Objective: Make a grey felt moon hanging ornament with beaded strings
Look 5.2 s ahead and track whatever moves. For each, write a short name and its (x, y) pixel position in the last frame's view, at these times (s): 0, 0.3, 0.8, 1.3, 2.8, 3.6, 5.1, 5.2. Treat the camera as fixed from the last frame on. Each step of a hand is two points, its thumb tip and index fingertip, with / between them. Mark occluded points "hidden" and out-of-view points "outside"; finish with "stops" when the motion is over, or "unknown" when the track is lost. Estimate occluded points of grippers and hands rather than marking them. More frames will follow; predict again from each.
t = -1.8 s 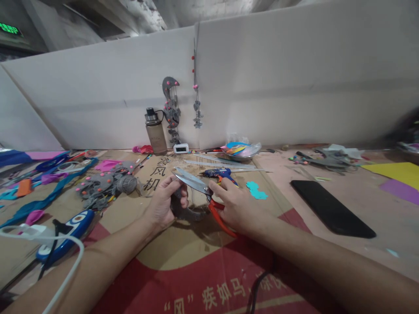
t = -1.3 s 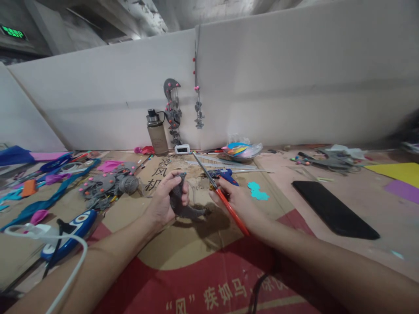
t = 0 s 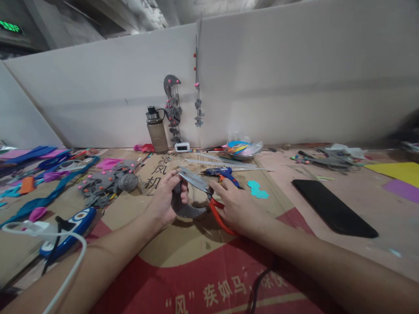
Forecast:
scissors with red and yellow handles: (211, 196) (210, 198) (211, 196) (212, 195) (195, 219) stops
grey felt crescent moon: (179, 208) (178, 207) (179, 208) (179, 208) (165, 182) (162, 182) (172, 197) (175, 197)
left hand: (184, 175)/(181, 176) (184, 174)/(181, 178) (184, 175)/(180, 178) (184, 175)/(181, 178) (171, 162)/(171, 164) (164, 169)/(165, 173) (176, 171)/(178, 177) (180, 174)/(181, 179)
right hand: (213, 200)/(209, 184) (212, 201)/(208, 186) (216, 198)/(210, 184) (217, 197)/(210, 183) (222, 177)/(227, 173) (227, 180)/(228, 184) (220, 179)/(221, 175) (223, 178)/(224, 178)

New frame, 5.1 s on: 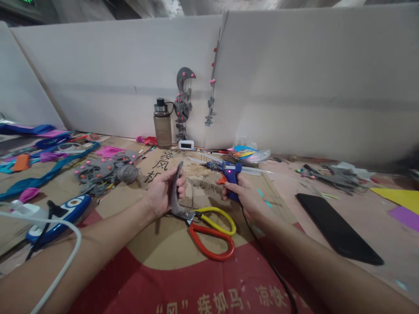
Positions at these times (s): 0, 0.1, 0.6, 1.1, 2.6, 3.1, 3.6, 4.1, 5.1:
scissors with red and yellow handles: (194, 221) (194, 221) (194, 221) (194, 221) (176, 262) stops
grey felt crescent moon: (174, 194) (177, 195) (189, 191) (190, 182) (176, 169) (173, 174) stops
blue hot glue gun: (228, 172) (228, 172) (229, 177) (232, 184) stops
long grey string: (192, 186) (192, 186) (192, 186) (192, 186) (192, 186) (173, 211) (170, 201) (188, 189) (175, 173)
left hand: (180, 168)/(182, 174) (185, 171)/(185, 177) (203, 188)/(199, 181) (196, 180)/(194, 178) (174, 171)/(172, 163) (168, 171)/(170, 162) (177, 163)/(179, 167) (192, 174)/(192, 168) (184, 114)/(186, 115)
right hand: (225, 182)/(225, 178) (227, 182)/(227, 181) (220, 177)/(216, 187) (220, 179)/(218, 190) (189, 258)/(194, 258) (191, 188)/(185, 188) (184, 173)/(182, 174) (196, 160)/(199, 160) (213, 148)/(218, 147)

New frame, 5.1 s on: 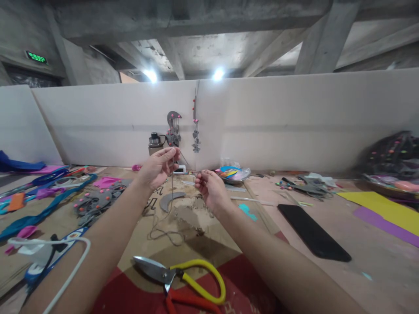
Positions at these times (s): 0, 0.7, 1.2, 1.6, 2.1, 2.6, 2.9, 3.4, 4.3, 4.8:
long grey string: (171, 196) (166, 197) (168, 202) (170, 203) (177, 208) stops
left hand: (176, 151)/(177, 151) (172, 155)/(175, 155) (173, 157)/(177, 158) (182, 163)/(183, 163) (197, 173)/(192, 170) (197, 174)/(196, 169) (199, 179)/(204, 177) (201, 176)/(202, 178) (204, 176)/(203, 183) (196, 165)/(196, 167)
right hand: (200, 173)/(204, 172) (187, 187)/(191, 184) (188, 192)/(190, 187) (199, 173)/(199, 172) (195, 174)/(195, 176) (193, 176)/(195, 177) (201, 170)/(201, 173) (204, 167)/(205, 169) (205, 166)/(207, 168) (195, 167)/(187, 175)

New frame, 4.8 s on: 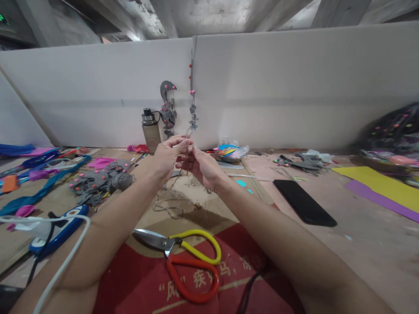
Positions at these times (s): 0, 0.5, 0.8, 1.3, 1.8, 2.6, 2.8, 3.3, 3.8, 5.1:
long grey string: (175, 184) (184, 184) (190, 185) (192, 180) (201, 192) (198, 187) (198, 185) stops
left hand: (191, 140)/(191, 142) (171, 132)/(174, 134) (174, 135)/(175, 137) (169, 133)/(170, 134) (196, 153)/(197, 151) (192, 148)/(191, 144) (195, 150)/(194, 149) (199, 150)/(196, 154) (199, 154)/(199, 155) (196, 149)/(194, 155)
right hand: (191, 143)/(182, 152) (187, 152)/(185, 155) (198, 146)/(198, 148) (196, 150)/(195, 153) (193, 152)/(189, 151) (197, 148)/(197, 149) (196, 145)/(196, 146) (194, 145)/(195, 143) (195, 144)/(194, 144) (192, 145)/(185, 138)

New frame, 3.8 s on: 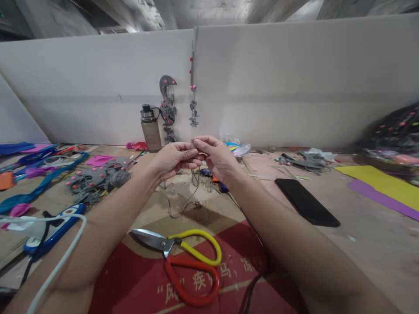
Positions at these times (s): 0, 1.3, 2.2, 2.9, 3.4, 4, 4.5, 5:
long grey string: (196, 184) (196, 183) (192, 181) (200, 185) (192, 180) (185, 177) (187, 176) (188, 162)
left hand: (199, 151)/(199, 152) (196, 147)/(194, 153) (190, 137)/(187, 139) (175, 122)/(172, 130) (175, 136)/(172, 139) (200, 153)/(201, 157) (194, 154)/(197, 156) (187, 149)/(188, 152)
right hand: (195, 141)/(195, 142) (192, 142)/(185, 135) (194, 134)/(186, 148) (195, 144)/(192, 152) (200, 147)/(198, 153) (194, 156)/(189, 162) (197, 152)/(195, 159) (203, 147)/(201, 151)

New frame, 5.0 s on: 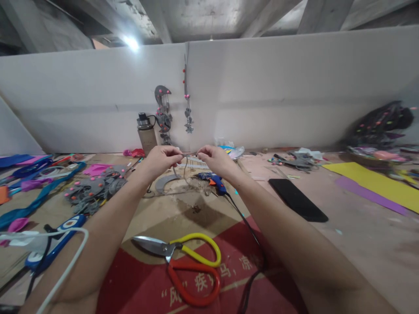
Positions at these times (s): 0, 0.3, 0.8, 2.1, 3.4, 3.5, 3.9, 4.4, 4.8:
scissors with red and yellow handles: (174, 252) (174, 252) (173, 253) (180, 175) (186, 174) (187, 173) (187, 174) (185, 186) (175, 228)
long grey string: (185, 168) (185, 168) (180, 173) (168, 171) (173, 174) (174, 173) (174, 177) (165, 190) (156, 205)
left hand: (184, 156)/(185, 158) (179, 152)/(179, 153) (175, 150)/(173, 152) (169, 143)/(165, 144) (177, 145)/(173, 149) (177, 146)/(173, 150) (177, 146)/(173, 149) (149, 157)/(144, 149) (146, 133)/(144, 131)
right hand: (199, 153)/(198, 156) (222, 148)/(221, 152) (186, 276)/(179, 251) (174, 174)/(178, 181) (180, 173)/(181, 179) (180, 173)/(181, 178) (180, 175)/(183, 181) (178, 189)/(181, 193) (181, 231)/(177, 228)

